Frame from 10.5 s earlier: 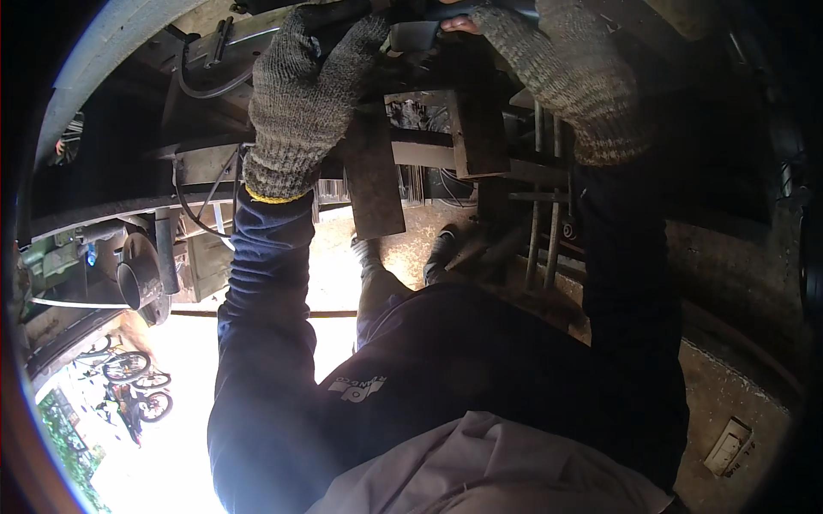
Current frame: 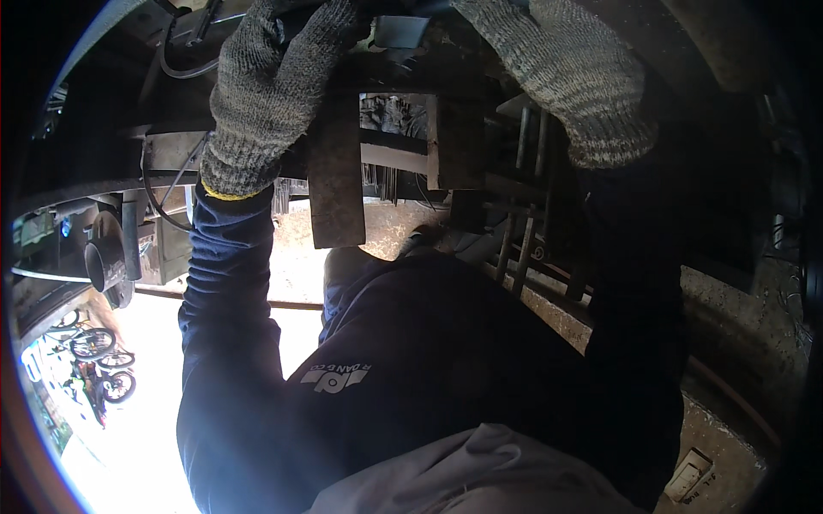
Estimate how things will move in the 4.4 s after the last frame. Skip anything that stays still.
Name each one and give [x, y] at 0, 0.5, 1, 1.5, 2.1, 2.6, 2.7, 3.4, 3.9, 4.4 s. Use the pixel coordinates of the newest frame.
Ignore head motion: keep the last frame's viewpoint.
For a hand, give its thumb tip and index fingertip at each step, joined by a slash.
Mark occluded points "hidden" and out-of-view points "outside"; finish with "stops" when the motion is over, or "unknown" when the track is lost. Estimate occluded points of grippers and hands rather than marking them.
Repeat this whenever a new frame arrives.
left hand: [315, 44]/[337, 3] [343, 7]/outside [315, 16]/outside outside [329, 11]/outside [344, 5]/outside [346, 7]/outside [325, 21]/outside [340, 1]/outside [347, 5]/outside

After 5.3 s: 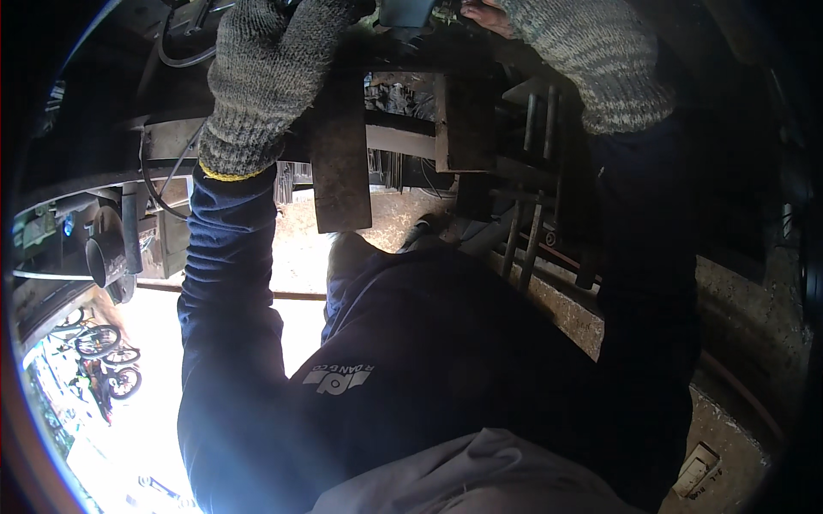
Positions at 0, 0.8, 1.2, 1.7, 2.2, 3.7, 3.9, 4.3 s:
left hand: outside outside outside [322, 24]/[313, 4] [250, 96]/[232, 75] outside outside outside
right hand: outside [519, 15]/outside [554, 119]/[563, 80] [551, 150]/[571, 117] [542, 149]/[556, 120] outside outside outside

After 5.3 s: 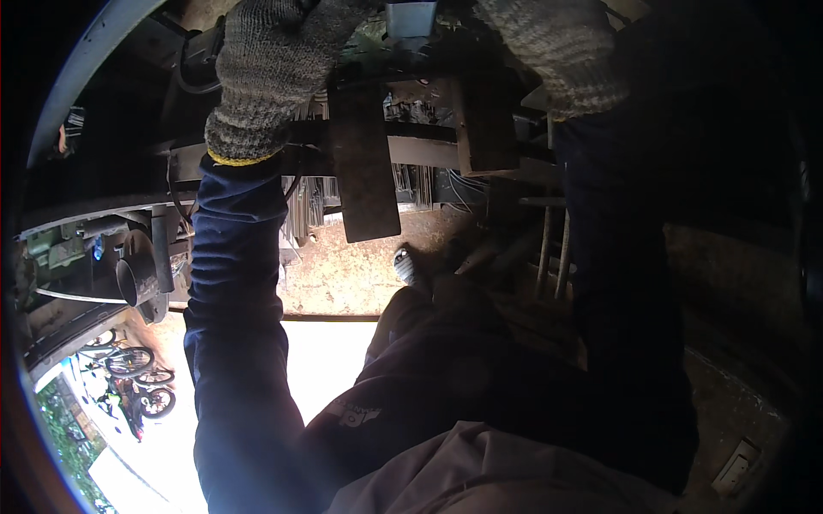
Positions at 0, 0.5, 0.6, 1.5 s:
left hand: outside outside outside [302, 8]/outside

